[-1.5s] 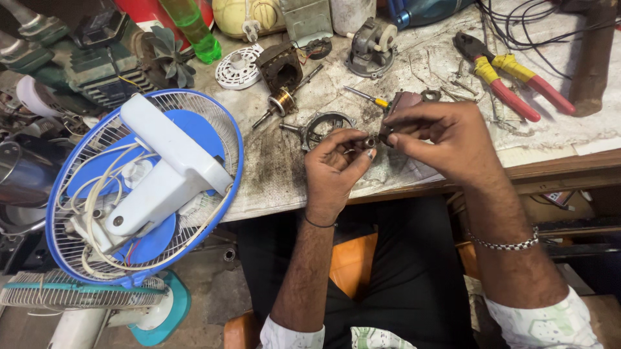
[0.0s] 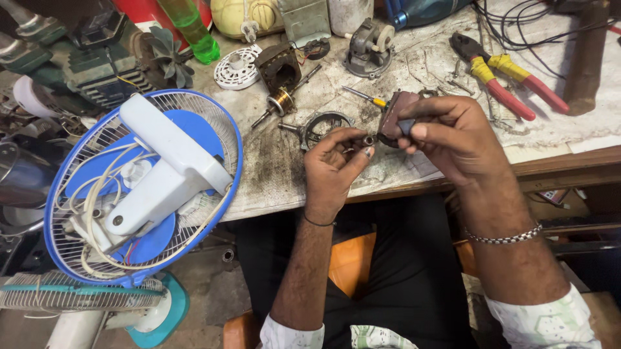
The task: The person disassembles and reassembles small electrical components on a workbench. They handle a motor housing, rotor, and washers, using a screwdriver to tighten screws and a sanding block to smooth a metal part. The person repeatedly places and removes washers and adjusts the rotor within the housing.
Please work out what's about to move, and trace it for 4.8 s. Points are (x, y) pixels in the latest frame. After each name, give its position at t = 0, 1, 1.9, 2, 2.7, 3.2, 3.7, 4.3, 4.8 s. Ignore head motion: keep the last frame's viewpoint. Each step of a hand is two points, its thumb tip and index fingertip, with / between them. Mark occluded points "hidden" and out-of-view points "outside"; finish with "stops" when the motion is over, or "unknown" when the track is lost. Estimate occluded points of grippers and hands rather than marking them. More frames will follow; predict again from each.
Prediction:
small metal bushing: (369, 141) (320, 135) (301, 135) (298, 134) (290, 115) (306, 121) (303, 126) (351, 147) (324, 129)
reddish-brown sandpaper block: (398, 115) (398, 115) (398, 115) (398, 115) (398, 115) (398, 115) (389, 103) (423, 70) (423, 70)
dark flat washer: (429, 94) (429, 94) (429, 94) (429, 94) (429, 94) (429, 94) (423, 94) (416, 93) (401, 106)
left hand: (370, 153)/(364, 133) (322, 138)/(322, 127) (301, 138)/(304, 128) (299, 139)/(299, 129) (295, 120)/(290, 111) (311, 129)/(301, 115) (312, 132)/(299, 122) (357, 158)/(353, 146) (349, 161)/(348, 121)
right hand: (417, 129)/(406, 113) (498, 165)/(496, 160) (491, 156)/(482, 148) (491, 153)/(483, 146) (498, 156)/(486, 146) (466, 205)/(465, 185) (401, 123)/(393, 104) (422, 112)/(413, 94) (396, 123)/(394, 113)

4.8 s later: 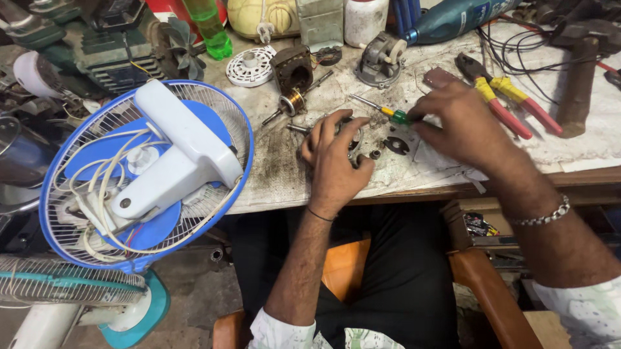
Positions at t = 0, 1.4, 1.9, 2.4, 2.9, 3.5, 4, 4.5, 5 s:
small metal bushing: (375, 154) (375, 154) (375, 154) (375, 154) (375, 154) (346, 127) stops
round metal motor housing: (339, 138) (342, 134) (339, 135) (348, 128) (347, 129) (352, 127) stops
dark flat washer: (415, 114) (424, 101) stops
left hand: (364, 162)/(367, 123) (324, 145)/(313, 115) (319, 143)/(308, 116) (310, 124)/(330, 118) (312, 121)/(337, 118) (334, 124)/(337, 118) (338, 122)/(339, 113) (340, 122)/(342, 116) (329, 121)/(337, 116)
right hand: (411, 129)/(410, 119) (344, 176)/(348, 128) (367, 153)/(355, 141) (366, 151)/(361, 146) (362, 153)/(360, 148) (360, 140)/(369, 127) (364, 137)/(370, 123) (363, 134)/(368, 122) (377, 123)/(380, 110)

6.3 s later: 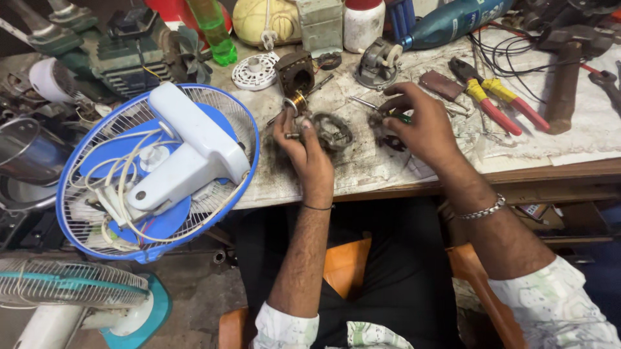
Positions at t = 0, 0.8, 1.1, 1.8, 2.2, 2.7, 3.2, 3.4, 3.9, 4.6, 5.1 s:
small metal bushing: (376, 118) hidden hidden hidden hidden (416, 82) (420, 86) (417, 86) (402, 96) (414, 90) (422, 86)
round metal motor housing: (330, 134) (341, 141) (341, 141) (341, 141) (341, 141) (341, 141) (341, 141) (341, 141) (341, 141) (341, 141) hidden
rotor with steel shaft: (297, 102) (297, 102) (297, 102) (300, 105) (298, 98) (336, 102) (335, 106) (334, 108) (336, 117) (349, 123) (368, 104)
left hand: (306, 124)/(281, 112) (340, 134)/(298, 114) (324, 130)/(304, 120) (335, 121)/(303, 102) (315, 107)/(295, 92) (346, 114)/(340, 78) (337, 115)/(342, 80) (333, 111)/(342, 79) (331, 112)/(345, 81) (343, 109)/(356, 83) (363, 94)/(381, 63)
right hand: (387, 123)/(390, 94) (415, 115)/(413, 108) (420, 106)/(412, 101) (452, 108)/(446, 97) (409, 105)/(414, 98) (419, 93)/(417, 77) (419, 98)/(421, 80) (417, 95)/(419, 78) (404, 107)/(403, 91) (400, 110)/(413, 106) (412, 99)/(423, 82)

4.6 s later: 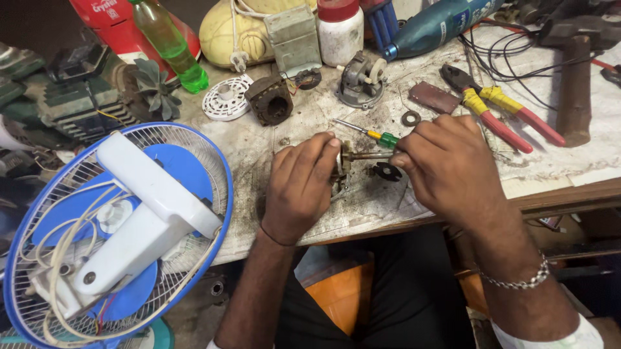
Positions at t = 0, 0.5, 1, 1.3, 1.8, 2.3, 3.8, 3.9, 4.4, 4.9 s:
small metal bushing: (408, 139) (418, 133) (404, 148) (394, 148) (378, 147) (378, 142) stops
rotor with steel shaft: (336, 158) (358, 133) (360, 143) (362, 150) (354, 148) stops
left hand: (321, 164)/(333, 137) (344, 144)/(362, 109) (352, 150)/(366, 124) (354, 157)/(366, 132) (351, 149)/(361, 127) (338, 154)/(348, 124) stops
right hand: (392, 159)/(409, 154) (406, 144)/(418, 124) (399, 163)/(410, 130) (382, 156)/(395, 152) (383, 163)/(386, 139) (375, 157)/(376, 135) (375, 151)/(375, 139) stops

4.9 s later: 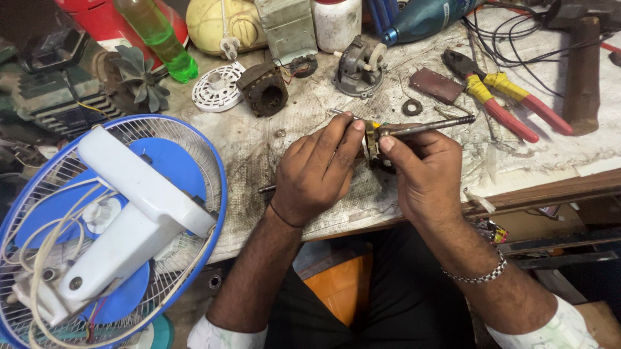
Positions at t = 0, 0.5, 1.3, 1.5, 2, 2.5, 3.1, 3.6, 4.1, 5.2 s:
small metal bushing: (383, 134) (398, 131) (419, 128) (424, 130) (421, 132) (426, 128) (424, 128) (456, 100) hidden (434, 133)
rotor with steel shaft: (359, 140) (356, 137) (351, 137) (357, 136) (356, 136) (351, 135) (350, 135) (321, 115) (286, 119) (283, 136)
wooden drawer: (541, 225) (541, 225) (541, 225) (541, 225) (541, 225) (541, 225) (541, 225) (541, 225) (541, 225) (570, 262)
left hand: (346, 142)/(359, 118) (336, 147)/(352, 113) (332, 144)/(346, 114) (341, 142)/(353, 114) (345, 140)/(356, 114) (337, 137)/(350, 114) (328, 142)/(347, 112) (311, 127)/(312, 93) (295, 136)/(276, 101) (299, 198)/(272, 180)
right hand: (387, 142)/(385, 131) (397, 143)/(401, 128) (414, 134)/(416, 118) (420, 139)/(421, 121) (411, 143)/(416, 124) (416, 142)/(424, 118) (419, 139)/(430, 129) (447, 113)/(460, 90) (424, 134)/(427, 122) (545, 278)/(545, 261)

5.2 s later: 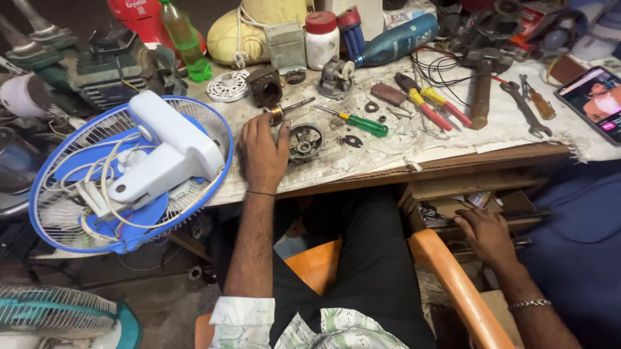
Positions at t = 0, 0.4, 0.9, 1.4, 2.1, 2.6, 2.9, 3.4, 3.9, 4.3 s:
wooden drawer: (475, 210) (483, 220) (487, 230) (488, 223) stops
clear plastic bag of parts: hidden hidden hidden hidden hidden hidden hidden (423, 133) (345, 95) (361, 102)
left hand: (286, 126)/(269, 114) (285, 125)/(273, 115) (285, 122)/(275, 115) (290, 120)/(277, 113) (293, 114)/(282, 107) (290, 116)/(279, 108) (287, 117)/(276, 108) (310, 112)/(296, 97) (341, 106)/(325, 77) (356, 119)/(350, 87)
right hand: (457, 219)/(459, 211) (470, 225)/(476, 234) (481, 232)/(484, 232) (450, 175)/(452, 164) (444, 155)/(446, 147) (474, 172)/(476, 164) (504, 212)/(503, 197) (442, 138)/(440, 117) (365, 119)/(368, 76) (374, 105)/(371, 84)

